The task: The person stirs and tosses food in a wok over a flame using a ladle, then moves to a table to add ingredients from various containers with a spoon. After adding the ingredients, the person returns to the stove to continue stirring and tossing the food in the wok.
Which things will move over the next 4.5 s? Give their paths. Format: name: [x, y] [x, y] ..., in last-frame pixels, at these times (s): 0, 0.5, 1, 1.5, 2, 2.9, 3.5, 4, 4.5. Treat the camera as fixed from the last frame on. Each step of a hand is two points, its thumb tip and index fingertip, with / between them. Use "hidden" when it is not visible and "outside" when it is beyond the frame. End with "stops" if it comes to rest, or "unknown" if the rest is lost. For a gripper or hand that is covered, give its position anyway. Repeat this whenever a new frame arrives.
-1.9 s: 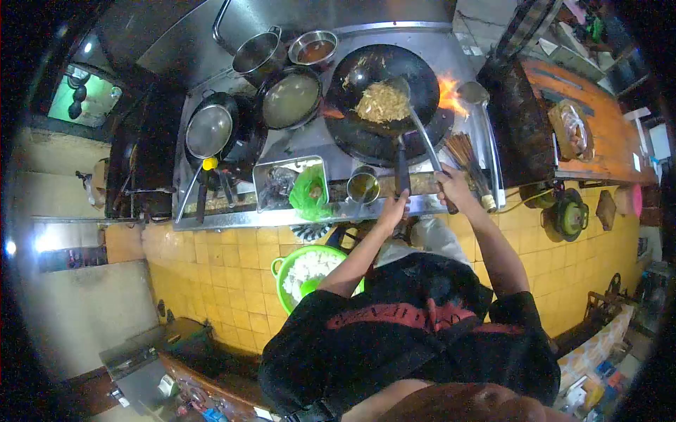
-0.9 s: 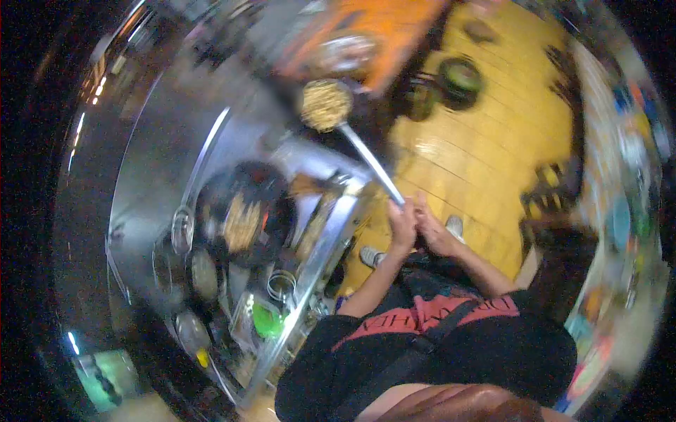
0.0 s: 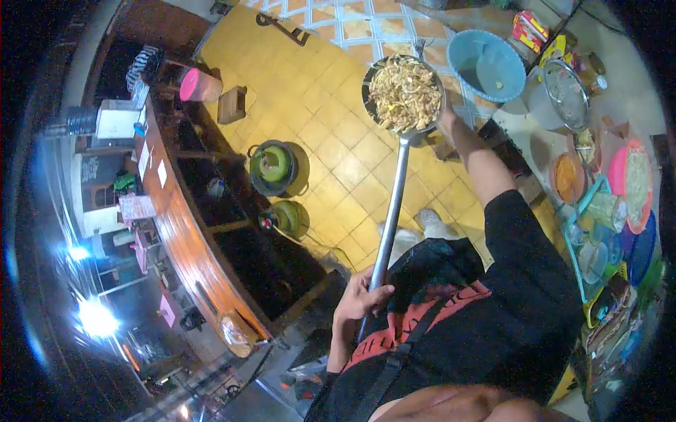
long-handled metal ladle: [395, 200] [373, 128] [389, 65] [472, 101] [495, 130] [495, 137] [498, 138] [504, 133] [506, 130]
metal tablespoon: hidden hidden hidden hidden [562, 233] [577, 172] [570, 172] [567, 168] [578, 182]
left hand: [392, 284]/[384, 281] [344, 207]/[337, 204] [356, 129]/[350, 125] [407, 131]/[414, 125] [416, 135]/[435, 130] [417, 129]/[426, 124] [424, 126]/[427, 121] [436, 120]/[435, 117] [443, 115]/[439, 115]
right hand: [423, 94]/[426, 89] [503, 116]/[504, 119] [480, 96]/[486, 97] [551, 219]/[548, 223] [561, 253]/[561, 250] [580, 199]/[580, 195] [579, 203]/[577, 199] [575, 184]/[574, 183] [586, 216]/[585, 211]

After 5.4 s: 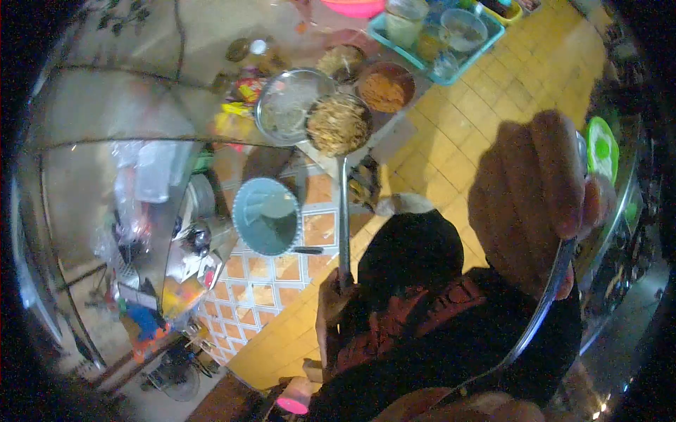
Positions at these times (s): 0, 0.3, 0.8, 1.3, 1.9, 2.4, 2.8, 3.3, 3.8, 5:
long-handled metal ladle: [343, 200] [345, 197] [353, 200] [409, 273] [475, 232] [503, 124] [510, 116] [493, 149] [474, 212] [524, 97]
metal tablespoon: [533, 322] [477, 124] [433, 90] hidden hidden hidden hidden hidden [433, 100] [534, 38]
left hand: [359, 282]/[351, 279] [361, 278]/[352, 276] [384, 286]/[375, 278] [461, 319]/[456, 316] [522, 276]/[518, 274] [561, 170]/[551, 171] [565, 150]/[559, 157] [549, 184]/[542, 186] [523, 248]/[512, 244] [539, 180]/[533, 161]
right hand: [600, 153]/[585, 155] [534, 61]/[523, 65] [436, 88]/[433, 91] [449, 105]/[448, 104] [479, 20]/[476, 17] [486, 22]/[483, 23] [488, 27]/[485, 27] [493, 88]/[487, 86] [430, 89]/[428, 93] [556, 39]/[548, 38]

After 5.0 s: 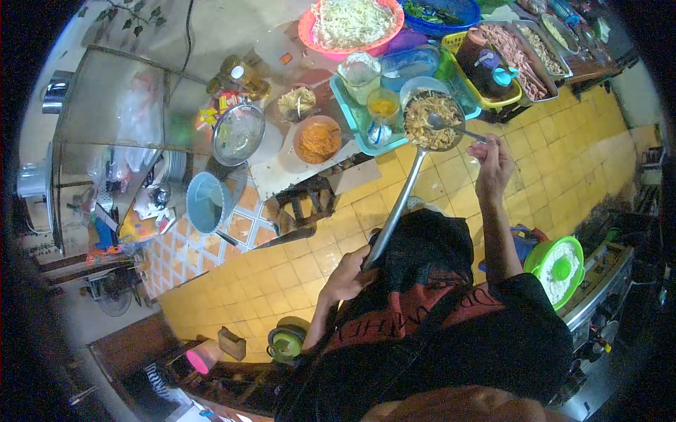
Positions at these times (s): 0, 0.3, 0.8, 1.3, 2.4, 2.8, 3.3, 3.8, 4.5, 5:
long-handled metal ladle: [406, 190] [410, 182] [386, 186] [334, 201] [302, 240] [334, 225] [392, 187] [413, 181] [422, 184] [418, 251]
metal tablespoon: [457, 130] [472, 122] [510, 143] [503, 291] [343, 169] hidden hidden hidden hidden hidden
small seasoning spoon: [442, 100] [442, 100] [442, 100] [442, 100] [442, 100] [427, 101] [423, 110] [432, 112] [433, 91] [426, 100]
left hand: [373, 271]/[377, 252] [379, 264]/[382, 245] [374, 260]/[370, 250] [341, 264]/[334, 262] [323, 292]/[317, 293] [360, 279]/[354, 280] [428, 239]/[421, 242] [453, 229]/[443, 227] [459, 237]/[450, 230] [456, 288]/[448, 281]
right hand: [491, 136]/[483, 132] [510, 133]/[502, 128] [577, 132]/[566, 125] [601, 177]/[588, 181] [361, 159]/[365, 154] [430, 105]/[426, 103] [439, 99]/[437, 98] [445, 96]/[445, 97] [443, 81]/[442, 81] [442, 105]/[437, 103]

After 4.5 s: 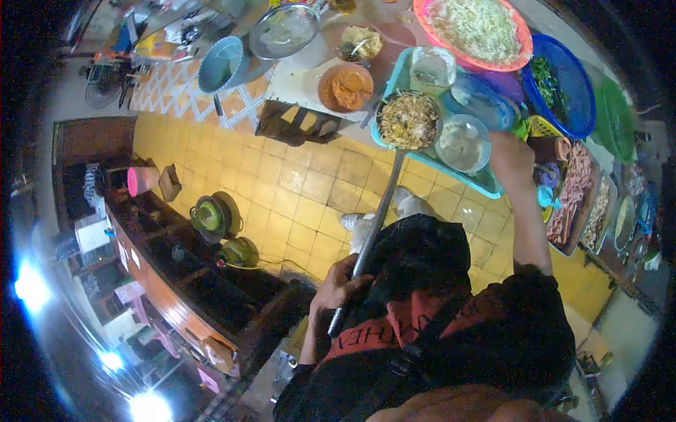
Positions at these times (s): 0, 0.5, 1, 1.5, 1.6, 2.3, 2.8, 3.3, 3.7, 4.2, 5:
long-handled metal ladle: [384, 200] [328, 250] [342, 244] [375, 227] [378, 225] [368, 238] [249, 314] [262, 409] outside outside outside
small seasoning spoon: [481, 142] [462, 154] [466, 154] [458, 146] [460, 143] [471, 167] hidden hidden hidden hidden hidden
left hand: [368, 274]/[368, 260] [330, 310]/[329, 298] [338, 307]/[339, 290] [359, 294]/[361, 277] [361, 294]/[364, 274] [351, 302]/[356, 283] [278, 339]/[281, 334] [276, 402]/[277, 396] [329, 417]/[331, 413] [318, 406]/[322, 403] outside
right hand: [494, 139]/[493, 139] [474, 158]/[471, 152] [486, 160]/[483, 154] [484, 158]/[481, 148] [487, 157]/[484, 147] [488, 168]/[487, 159] [302, 301]/[303, 292] [267, 398]/[267, 396] [284, 412]/[280, 417] outside outside

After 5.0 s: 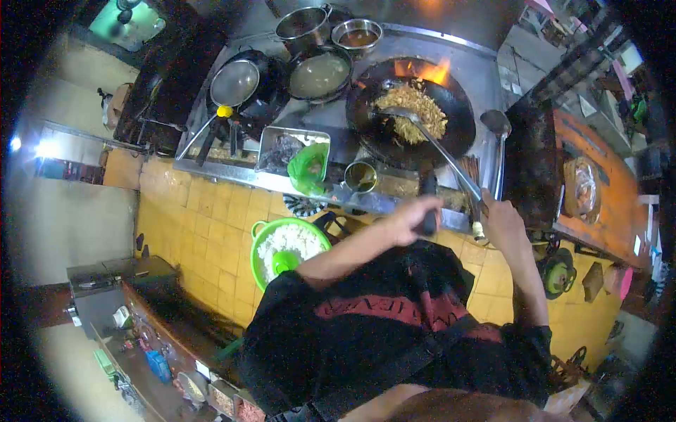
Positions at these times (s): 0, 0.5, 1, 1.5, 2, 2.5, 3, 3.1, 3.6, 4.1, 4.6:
black wok: [412, 114] [410, 103] [410, 115] [412, 112] [411, 96] [410, 118] [410, 115] [409, 111] [413, 95] stops
long-handled metal ladle: [444, 153] [439, 140] [445, 139] [449, 156] [439, 137] [452, 139] [452, 157] [459, 152] [446, 133] [437, 119] [445, 130]
left hand: [437, 193]/[435, 201] [412, 180]/[412, 185] [431, 165]/[432, 173] [435, 189]/[434, 197] [414, 173]/[413, 174] [439, 168]/[441, 178] [431, 182]/[431, 191] [423, 184]/[422, 193] [414, 168]/[412, 168] stops
right hand: [486, 210]/[487, 188] [461, 171]/[464, 168] [481, 176]/[479, 160] [501, 209]/[488, 186] [466, 166]/[469, 161] [498, 182]/[493, 161] [497, 212]/[485, 185] [501, 205]/[491, 177] [468, 179]/[468, 158] [469, 158]/[468, 133] [477, 181]/[478, 160]

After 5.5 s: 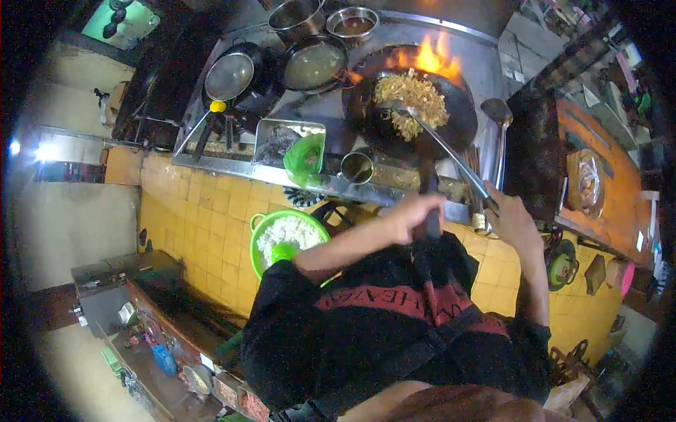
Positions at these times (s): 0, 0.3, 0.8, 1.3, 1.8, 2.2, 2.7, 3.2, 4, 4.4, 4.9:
black wok: [410, 108] [411, 108] [408, 103] [406, 101] [409, 107] [412, 104] [417, 103] [412, 94] [409, 86] stops
long-handled metal ladle: [444, 146] [452, 145] [445, 152] [444, 156] [439, 148] [444, 148] [450, 160] [464, 127] [425, 137] [449, 162] [525, 347]
left hand: [439, 189]/[435, 200] [438, 197]/[434, 207] [428, 182]/[426, 191] [416, 169]/[413, 179] [422, 201]/[420, 204] [427, 199]/[425, 204] [428, 188]/[425, 197] [417, 165]/[414, 165] [395, 201]/[392, 201] [428, 206]/[430, 213] [484, 367]/[479, 366]
right hand: [492, 210]/[490, 183] [488, 205]/[487, 180] [483, 209]/[482, 182] [475, 213]/[473, 186] [465, 218]/[467, 190] [473, 215]/[475, 189] [486, 216]/[483, 188] [486, 200]/[495, 171] [441, 173]/[438, 175] [459, 206]/[452, 203] [454, 377]/[467, 371]

